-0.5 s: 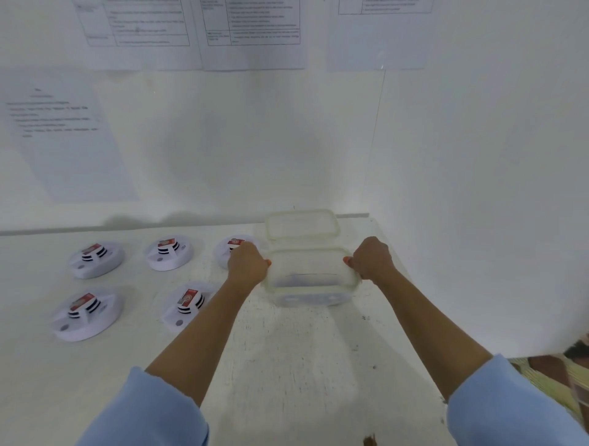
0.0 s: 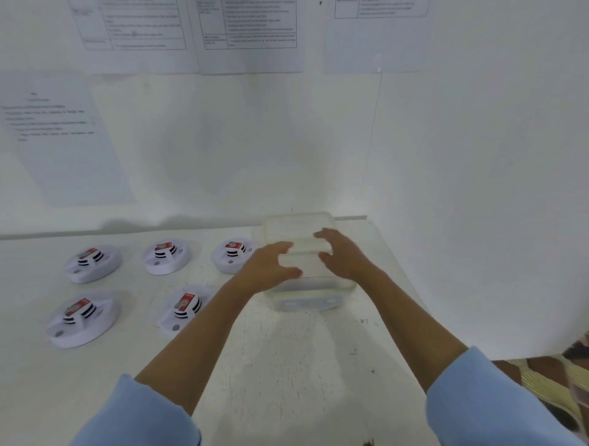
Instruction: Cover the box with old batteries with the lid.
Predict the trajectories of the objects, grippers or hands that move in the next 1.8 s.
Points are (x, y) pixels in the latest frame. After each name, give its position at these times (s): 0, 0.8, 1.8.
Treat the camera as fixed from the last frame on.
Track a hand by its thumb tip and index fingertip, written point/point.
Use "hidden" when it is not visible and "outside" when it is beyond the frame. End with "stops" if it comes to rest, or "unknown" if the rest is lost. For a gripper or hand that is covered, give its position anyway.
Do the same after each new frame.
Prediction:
left hand: (302, 273)/(293, 239) (308, 304)/(300, 257) (298, 287)/(295, 256)
right hand: (320, 252)/(316, 231) (307, 249)/(304, 236) (315, 287)/(305, 255)

